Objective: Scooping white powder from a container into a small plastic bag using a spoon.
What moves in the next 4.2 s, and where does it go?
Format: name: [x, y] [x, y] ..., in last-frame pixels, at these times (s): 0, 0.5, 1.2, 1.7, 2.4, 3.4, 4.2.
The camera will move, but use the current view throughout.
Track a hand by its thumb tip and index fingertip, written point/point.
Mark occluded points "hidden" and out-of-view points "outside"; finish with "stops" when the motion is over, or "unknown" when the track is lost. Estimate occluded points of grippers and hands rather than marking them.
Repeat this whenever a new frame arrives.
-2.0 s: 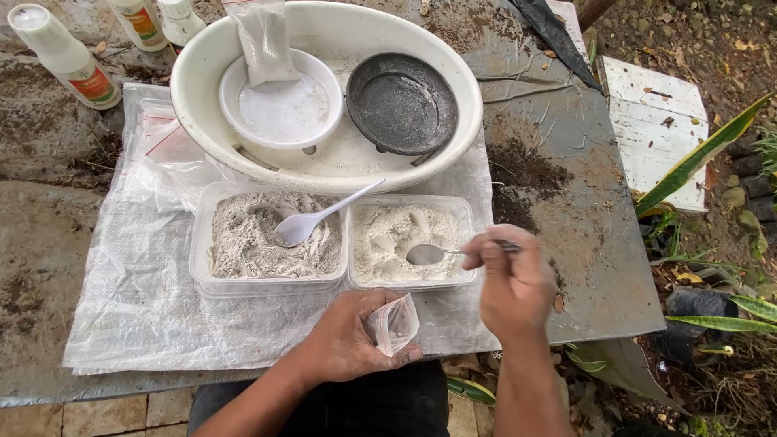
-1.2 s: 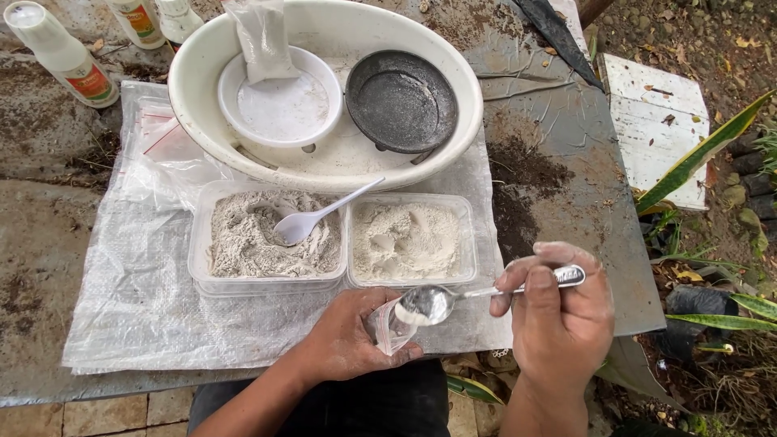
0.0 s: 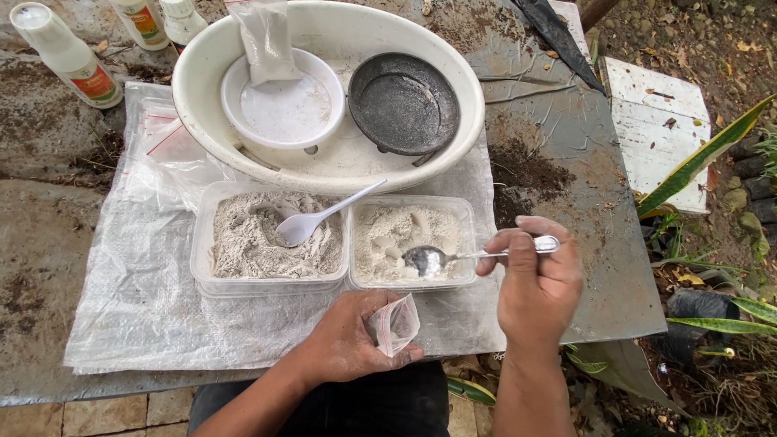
metal spoon: [469, 255] [458, 311] [427, 256] [484, 278] [453, 311] [431, 219] [475, 224]
left hand: [420, 353]/[401, 333] [421, 355]/[412, 316] [420, 350]/[400, 330] [419, 350]/[417, 318] [418, 353]/[417, 313] [420, 350]/[405, 328] [419, 352]/[405, 328]
right hand: [520, 234]/[520, 229] [496, 307]/[488, 291] [451, 252]/[443, 249] [545, 258]/[540, 247] [518, 332]/[512, 316] [466, 209]/[462, 203] [508, 213]/[509, 214]

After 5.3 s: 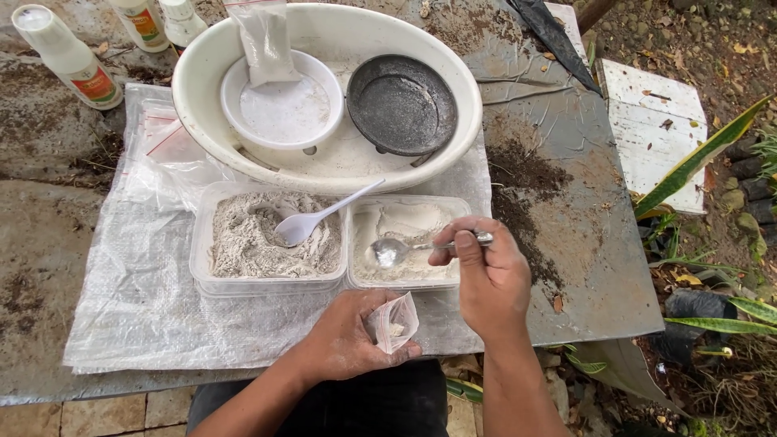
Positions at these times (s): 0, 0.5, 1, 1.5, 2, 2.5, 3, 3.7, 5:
metal spoon: [426, 248] [422, 247] [480, 274] [427, 326] [418, 253] [441, 243] [424, 240] [460, 247] [467, 232]
right hand: [461, 234]/[451, 233] [452, 237]/[443, 233] [539, 250]/[532, 236] [448, 342]/[432, 321] [447, 247]/[433, 246] [478, 221]/[474, 216] [449, 236]/[436, 238] [507, 228]/[500, 218] [485, 231]/[474, 226]

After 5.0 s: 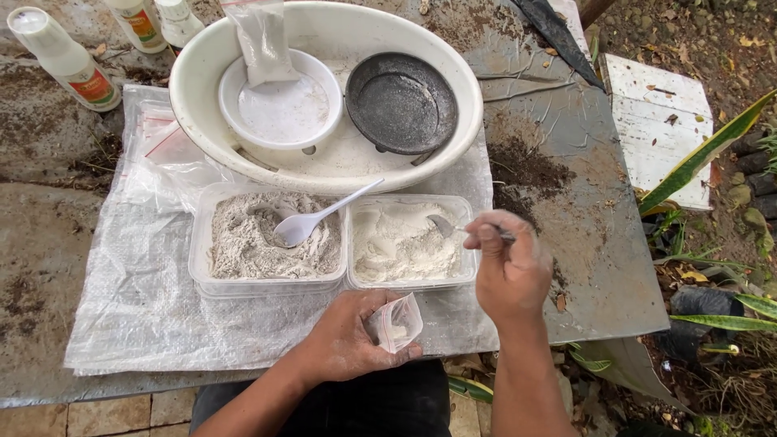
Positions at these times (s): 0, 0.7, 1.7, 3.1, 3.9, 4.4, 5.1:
metal spoon: [467, 231] [470, 238] [485, 295] [486, 240] [497, 299] [483, 248] [426, 335]
left hand: [418, 350]/[406, 327] [417, 351]/[406, 324] [417, 351]/[414, 313] [418, 351]/[410, 322] [418, 351]/[405, 329] stops
right hand: [486, 230]/[475, 225] [492, 242]/[486, 230] [534, 274]/[529, 261] [517, 230]/[519, 223] [554, 303]/[544, 291] [510, 237]/[506, 230] [435, 353]/[428, 333]

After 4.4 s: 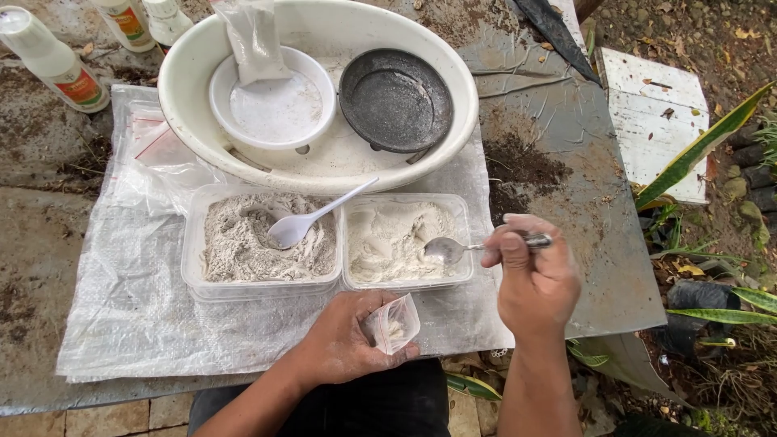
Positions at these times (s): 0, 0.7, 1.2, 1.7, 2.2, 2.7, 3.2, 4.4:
metal spoon: [481, 248] [424, 337] [484, 243] [469, 229] [467, 233] [467, 228] [469, 239] [473, 266]
right hand: [508, 237]/[504, 229] [432, 355]/[425, 335] [518, 240]/[523, 251] [491, 227]/[482, 228] [482, 230]/[474, 233] [487, 227]/[479, 229] [494, 234]/[480, 235] [488, 259]/[484, 245]

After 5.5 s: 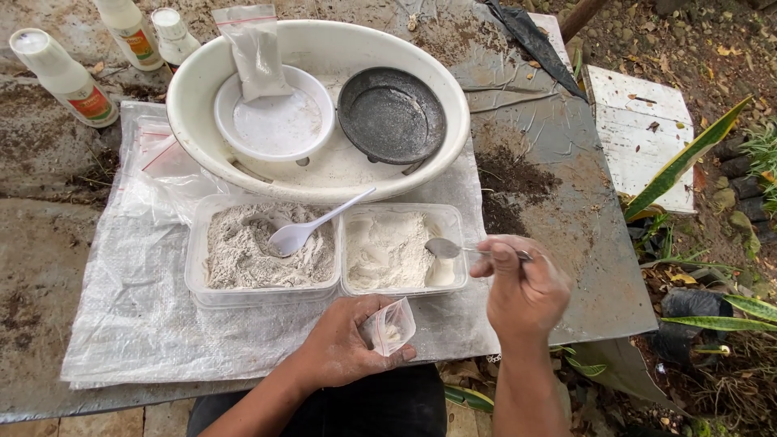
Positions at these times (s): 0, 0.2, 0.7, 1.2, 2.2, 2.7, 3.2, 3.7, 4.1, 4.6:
metal spoon: [474, 250] [464, 247] [476, 238] [485, 239] [472, 246] [449, 235] [465, 231] [475, 284] [450, 317] [446, 222]
left hand: [411, 351]/[396, 335] [411, 352]/[395, 336] [412, 350]/[400, 332] [411, 352]/[398, 333] [411, 353]/[398, 336] [412, 352]/[398, 337] [411, 352]/[398, 337] [412, 352]/[413, 320] [413, 353]/[419, 314] [412, 351]/[397, 339]
right hand: [497, 252]/[485, 250] [485, 241]/[477, 231] [511, 224]/[504, 218] [533, 215]/[521, 212] [513, 236]/[498, 232] [474, 223]/[462, 219] [497, 209]/[487, 209] [528, 249]/[509, 247] [483, 317]/[462, 318] [471, 209]/[460, 206]

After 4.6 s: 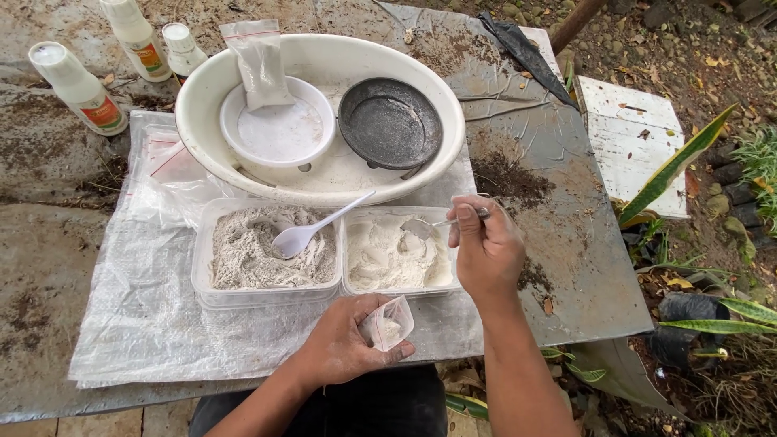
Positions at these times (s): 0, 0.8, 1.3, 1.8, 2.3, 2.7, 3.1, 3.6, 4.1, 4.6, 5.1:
metal spoon: [443, 222] [477, 246] [427, 317] [470, 251] [437, 235] [438, 232] [505, 231] [432, 241] [433, 243] [460, 237] [465, 238]
small open clear zip bag: [387, 324] [387, 323] [388, 323] [370, 329] [338, 239] [361, 237] [364, 236] [361, 239] [360, 242] stops
left hand: [411, 347]/[396, 336] [410, 349]/[398, 334] [414, 349]/[409, 326] [400, 354]/[382, 343] [365, 259]/[349, 230] [385, 257]/[376, 222] [391, 255]/[377, 218] [391, 259]/[376, 220] [388, 262]/[374, 232] [390, 266]/[376, 234] [385, 259]/[378, 235]
right hand: [467, 209]/[456, 206] [525, 212]/[509, 210] [450, 326]/[437, 316] [522, 233]/[507, 227] [463, 225]/[447, 222] [464, 219]/[449, 215] [578, 216]/[562, 213] [481, 260]/[454, 251] [457, 239]/[441, 240] [503, 228]/[486, 225] [519, 224]/[499, 220]

